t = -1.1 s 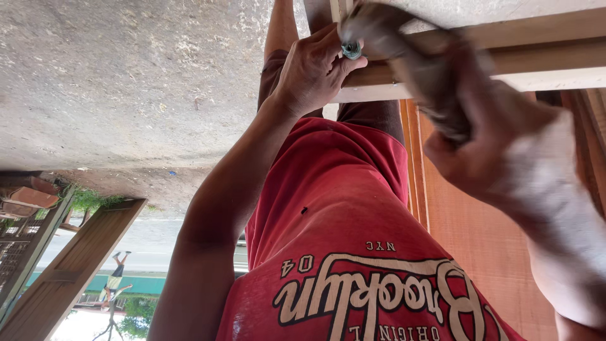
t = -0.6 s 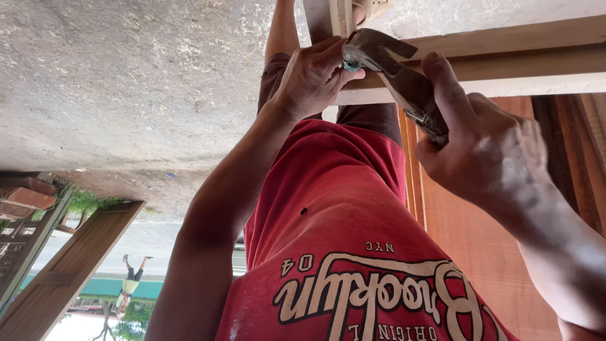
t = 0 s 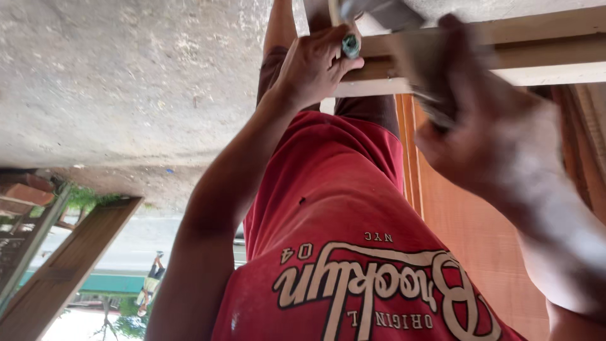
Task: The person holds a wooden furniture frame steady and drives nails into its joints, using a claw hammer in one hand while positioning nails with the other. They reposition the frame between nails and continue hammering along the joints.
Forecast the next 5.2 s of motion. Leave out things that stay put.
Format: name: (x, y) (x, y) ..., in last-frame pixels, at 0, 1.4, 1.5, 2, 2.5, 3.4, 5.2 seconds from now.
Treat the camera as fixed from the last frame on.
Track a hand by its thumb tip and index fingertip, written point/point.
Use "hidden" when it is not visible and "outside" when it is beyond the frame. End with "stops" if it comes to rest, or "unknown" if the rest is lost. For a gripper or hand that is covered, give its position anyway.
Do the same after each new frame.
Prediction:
claw hammer with wooden handle: (417, 57) (507, 126) (505, 135) (490, 148) (484, 153) (467, 141) (505, 143)
teal-handled chisel: (350, 45) outside outside (418, 63) (420, 66) (421, 74) outside
left hand: (361, 57)/(350, 43) (373, 15)/(372, 8) (380, 5)/(373, 5) (406, 70)/(422, 47) (399, 78)/(419, 58) (408, 78)/(429, 67) outside
right hand: (443, 114)/(459, 25) (472, 170)/(525, 140) (471, 173)/(516, 145) (454, 179)/(503, 154) (449, 182)/(496, 159) (445, 178)/(498, 158) (464, 174)/(501, 150)

